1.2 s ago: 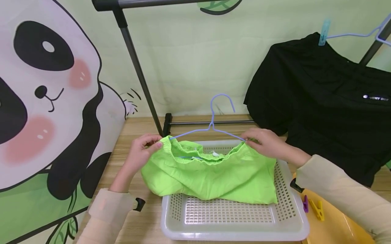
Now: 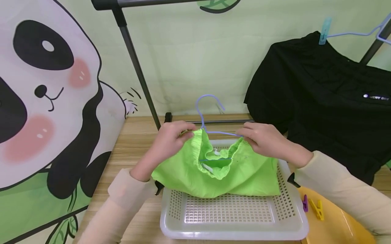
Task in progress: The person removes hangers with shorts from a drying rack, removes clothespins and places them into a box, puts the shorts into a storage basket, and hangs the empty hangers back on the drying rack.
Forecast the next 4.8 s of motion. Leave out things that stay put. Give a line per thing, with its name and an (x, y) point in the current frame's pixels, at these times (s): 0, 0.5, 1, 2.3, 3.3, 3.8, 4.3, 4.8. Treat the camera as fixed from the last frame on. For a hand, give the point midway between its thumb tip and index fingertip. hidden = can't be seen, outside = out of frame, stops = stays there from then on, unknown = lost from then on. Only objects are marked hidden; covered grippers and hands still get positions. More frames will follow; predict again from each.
blue wire hanger: (205, 135) (207, 135) (206, 136) (188, 132) (183, 128) (190, 133) (192, 135) (193, 136)
left hand: (194, 132) (196, 132) (198, 133) (180, 127) (175, 126) (182, 129) (185, 131) (186, 132)
right hand: (235, 135) (237, 134) (237, 134) (259, 137) (251, 161) (256, 160) (274, 123) (263, 124)

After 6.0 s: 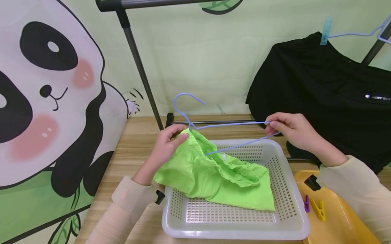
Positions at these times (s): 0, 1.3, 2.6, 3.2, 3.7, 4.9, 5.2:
blue wire hanger: (195, 136) (227, 125) (263, 112) (282, 96) (284, 92) (203, 60) (189, 51)
right hand: (259, 125) (292, 108) (332, 103) (343, 101) (338, 100) (266, 67) (253, 61)

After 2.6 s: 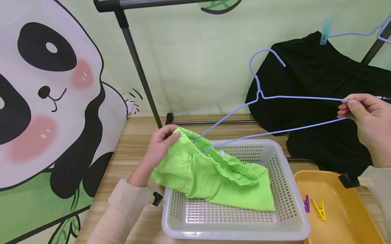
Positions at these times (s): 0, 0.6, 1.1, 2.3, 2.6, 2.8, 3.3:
blue wire hanger: (263, 112) (282, 96) (284, 92) (202, 60) (188, 51) (187, 48) (190, 42)
left hand: (180, 132) (179, 134) (186, 133) (188, 137) stops
right hand: (332, 102) (342, 100) (337, 100) (265, 67) (252, 61) (247, 57) (243, 53)

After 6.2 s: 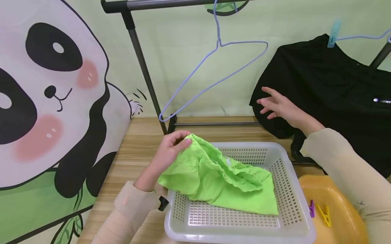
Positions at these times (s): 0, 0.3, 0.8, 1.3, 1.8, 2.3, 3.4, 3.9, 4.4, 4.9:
neon green shorts: (215, 178) (215, 176) (215, 176) (214, 177) (220, 170) (232, 156) (244, 157) (238, 169) (232, 178) (231, 183)
left hand: (190, 138) (189, 137) (187, 136) (192, 135) (204, 126) (224, 104) (205, 106) (191, 128) (189, 142) (191, 161)
right hand: (254, 96) (242, 129) (235, 172) (235, 177) (252, 162) (264, 152) (294, 143) (275, 146) (258, 154) (258, 178)

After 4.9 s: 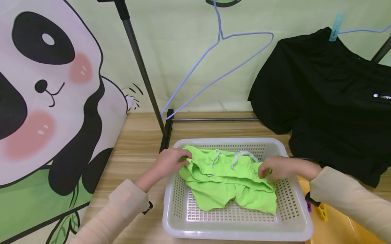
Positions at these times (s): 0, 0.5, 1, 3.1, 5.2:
left hand: (189, 158) (193, 170) (187, 150) (183, 153) (182, 152)
right hand: (257, 174) (254, 175) (276, 145) unknown

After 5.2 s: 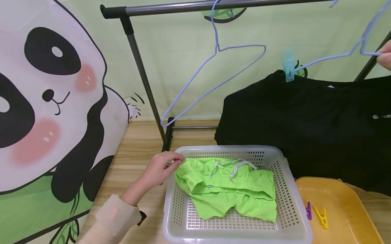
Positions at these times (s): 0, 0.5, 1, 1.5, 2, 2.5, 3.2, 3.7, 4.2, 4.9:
black shorts: hidden hidden (240, 146) (239, 157) (235, 170) (230, 173) (230, 175) stops
blue wire hanger: hidden hidden (261, 97) (256, 117) (243, 135) (237, 141) stops
teal clothespin: hidden hidden (205, 111) (213, 126) (208, 144) (204, 148) stops
left hand: (182, 158) (181, 157) (172, 166) (188, 185) (188, 164) (189, 154) (194, 153) stops

